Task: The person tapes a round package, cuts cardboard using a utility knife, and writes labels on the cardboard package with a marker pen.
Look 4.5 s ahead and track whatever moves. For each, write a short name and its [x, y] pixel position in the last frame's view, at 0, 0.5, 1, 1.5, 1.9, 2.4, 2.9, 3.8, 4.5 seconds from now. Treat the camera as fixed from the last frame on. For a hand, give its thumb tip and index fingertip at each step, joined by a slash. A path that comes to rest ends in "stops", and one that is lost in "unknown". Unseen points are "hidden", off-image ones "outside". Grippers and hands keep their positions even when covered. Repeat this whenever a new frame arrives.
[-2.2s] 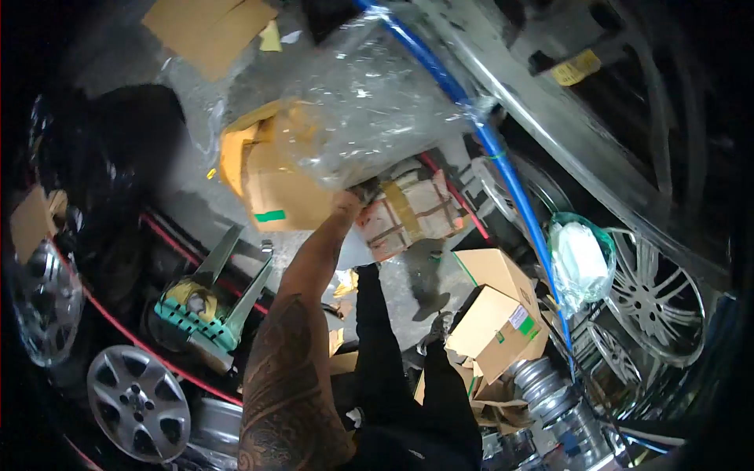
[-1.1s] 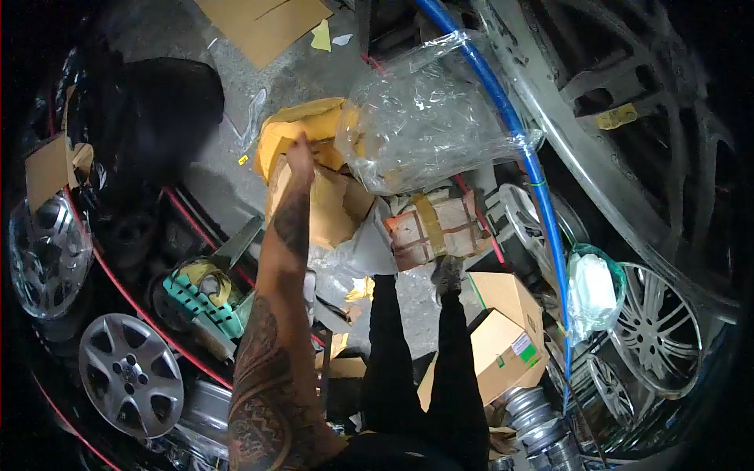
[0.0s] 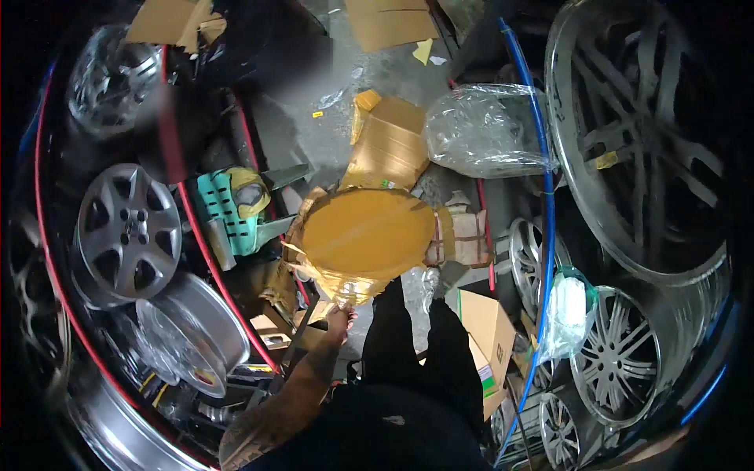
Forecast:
round taped cardboard disc: [365, 235] [378, 302] [367, 396] [350, 404] [332, 227] [423, 174] stops
long taped cardboard strip: [379, 165] [379, 165] [379, 165] [379, 165] [379, 165] [379, 165] [353, 221] [350, 365] [412, 426]
white paper shipping label: hidden hidden hidden hidden hidden hidden hidden [342, 325] [406, 463]
left hand: [348, 305]/[349, 306] [359, 381]/[360, 379] [378, 444]/[384, 444] [336, 390]/[338, 391] [413, 332]/[417, 325] [308, 246]/[299, 244] [316, 268]/[309, 260] [370, 435]/[368, 429] outside

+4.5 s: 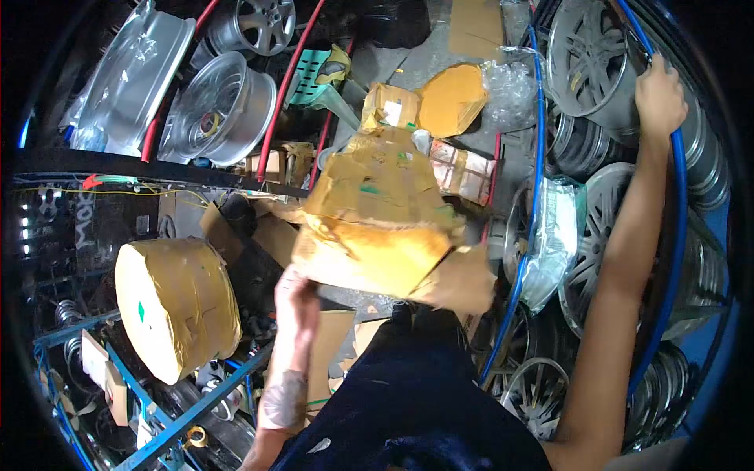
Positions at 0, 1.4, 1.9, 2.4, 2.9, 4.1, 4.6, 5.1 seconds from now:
long taped cardboard strip: [383, 200] [285, 339] [277, 234] [315, 97] [306, 262] [294, 337] [264, 332] [271, 321]
black marker pen: hidden [365, 296] [365, 97] [505, 63] [536, 140] [343, 245] [273, 318] [272, 306]
white paper shipping label: [391, 113] [323, 216] [298, 227] [268, 241] [232, 258] [287, 342] [297, 327] [283, 329]
left hand: [304, 271]/[309, 262] outside [263, 380]/[258, 380] [251, 252]/[276, 229] [217, 301]/[231, 265] [273, 372]/[280, 347] [273, 369]/[282, 339] [275, 359]/[289, 331]
right hand: [652, 68]/[656, 59] [361, 289]/[359, 294] [343, 108]/[342, 100] [472, 76]/[437, 31] [513, 170]/[504, 154] [331, 252]/[331, 238] [270, 321]/[260, 318] [277, 308]/[260, 303]

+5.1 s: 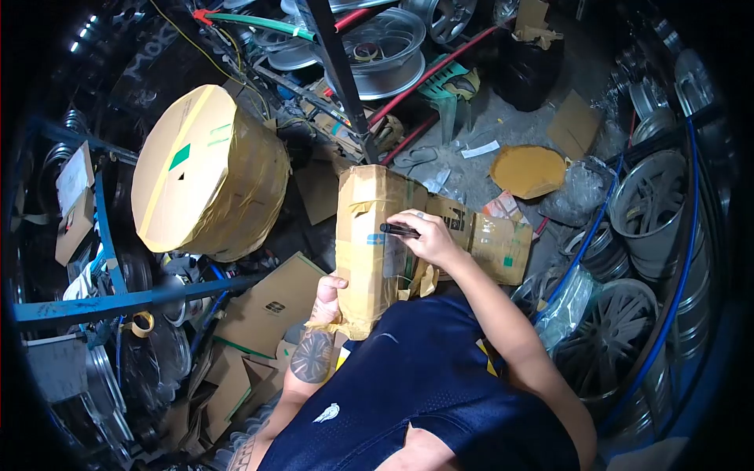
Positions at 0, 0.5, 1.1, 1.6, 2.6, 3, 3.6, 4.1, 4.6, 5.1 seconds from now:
long taped cardboard strip: [406, 241] [408, 240] [403, 237] [407, 235] [401, 235] [419, 232] [423, 234] [417, 235] stops
black marker pen: [399, 231] [390, 246] [404, 253] [400, 253] [422, 271] [435, 241] [400, 254] [436, 244] [456, 239] [482, 223]
white paper shipping label: [395, 257] [397, 257] [394, 251] [395, 252] [408, 259] [397, 254] [403, 250] [417, 260] [433, 255] [470, 228]
left hand: [340, 285]/[367, 265] [343, 281]/[368, 262] [343, 280]/[368, 262] [339, 281]/[360, 260] [340, 282]/[360, 265] [341, 285]/[363, 265] [337, 285]/[360, 268] [331, 289]/[352, 272] stops
right hand: [400, 235]/[392, 221] [403, 230]/[399, 226] [411, 239]/[402, 229] [413, 241]/[404, 241] [432, 247]/[431, 248] [423, 245]/[421, 239] [397, 270]/[406, 270] [432, 264]/[437, 264] [449, 259]/[457, 259] [473, 241]/[473, 238]

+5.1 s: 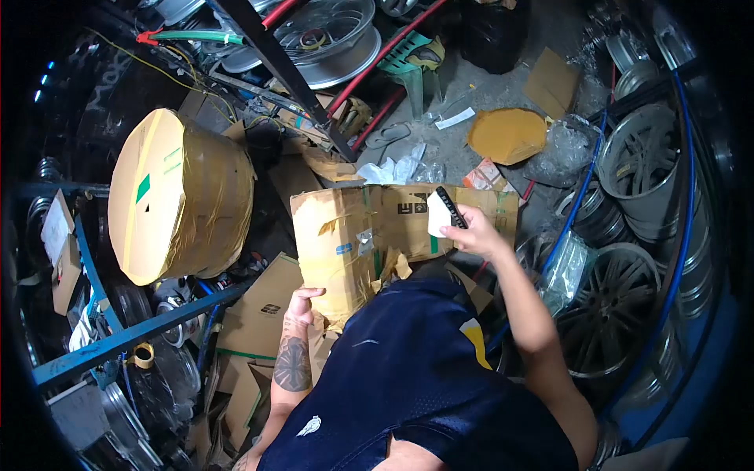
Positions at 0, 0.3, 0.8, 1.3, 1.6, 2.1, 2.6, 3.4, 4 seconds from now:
long taped cardboard strip: [383, 230] [384, 216] [391, 213] [396, 219] [379, 210] [364, 217] [367, 220] [351, 236] [385, 216]
black marker pen: [451, 208] [346, 269] [340, 267] [277, 183] [245, 179] [238, 206] [215, 213] [318, 133] [388, 210]
white paper shipping label: [438, 215] [349, 239] [335, 242] [275, 168] [241, 168] [234, 181] stops
left hand: [320, 291]/[326, 277] [330, 267]/[332, 253] [342, 263]/[346, 253] [347, 291]/[355, 278] [335, 306]/[342, 293] [325, 314]/[334, 302] [328, 312]/[338, 301] [317, 294]/[319, 282] [315, 283]/[316, 268]
right hand: [442, 230]/[443, 226] [369, 261]/[361, 247] [356, 266]/[346, 237] [284, 188]/[277, 171] [253, 182]/[239, 165] [240, 212]/[234, 191] [225, 216]/[217, 187] [313, 138]/[308, 133] [375, 219]/[373, 215]

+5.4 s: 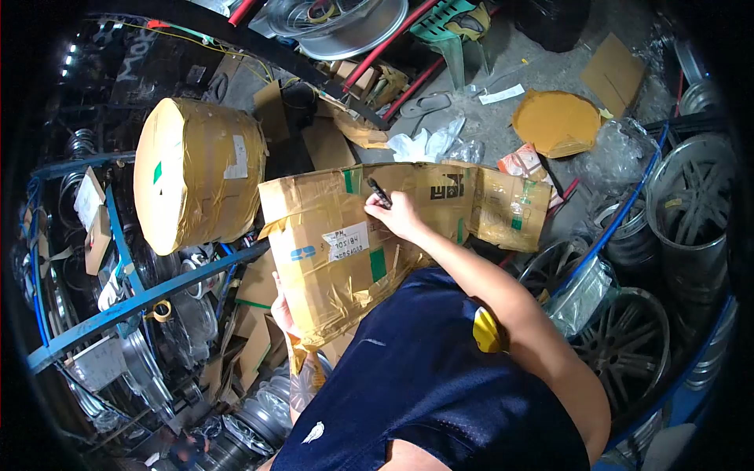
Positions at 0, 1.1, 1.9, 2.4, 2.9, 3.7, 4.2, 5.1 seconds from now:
black marker pen: [379, 193] [361, 222] [367, 216] [366, 219] [355, 217] [369, 217] stops
left hand: [283, 287]/[291, 275] [281, 296]/[295, 281] [280, 293]/[276, 277] [280, 291]/[275, 276] [282, 295]/[276, 280] [280, 294]/[272, 278] [282, 292]/[275, 278] [286, 304]/[281, 288]
right hand: [364, 208]/[370, 208] [355, 239]/[357, 230] [361, 227]/[366, 223] [366, 225]/[375, 225] [357, 226]/[368, 223] [366, 228]/[375, 229] [357, 236]/[361, 229] [363, 227]/[376, 224]

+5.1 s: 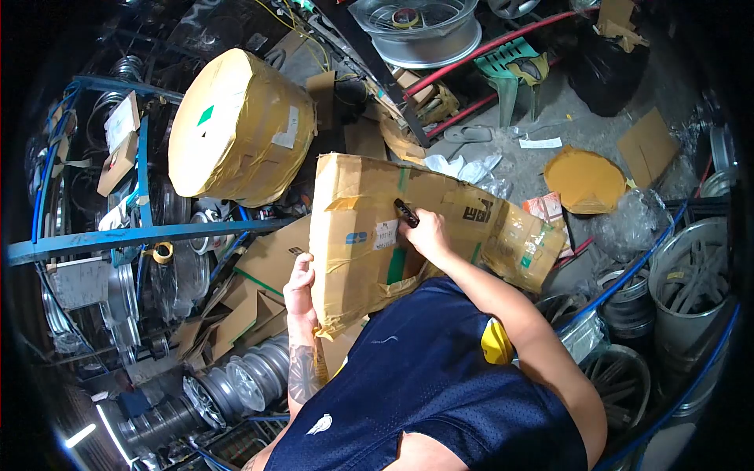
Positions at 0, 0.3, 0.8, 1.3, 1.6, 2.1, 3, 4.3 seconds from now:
black marker pen: [406, 213] [414, 214] [439, 221] [422, 219] [425, 219] [452, 206] [432, 227] [427, 233]
right hand: [402, 222]/[414, 223] [409, 227]/[419, 227] [421, 233]/[427, 226] [412, 232]/[419, 233] [418, 232]/[424, 235] [434, 219]/[440, 220] [415, 242]/[425, 231] [406, 242]/[416, 243]

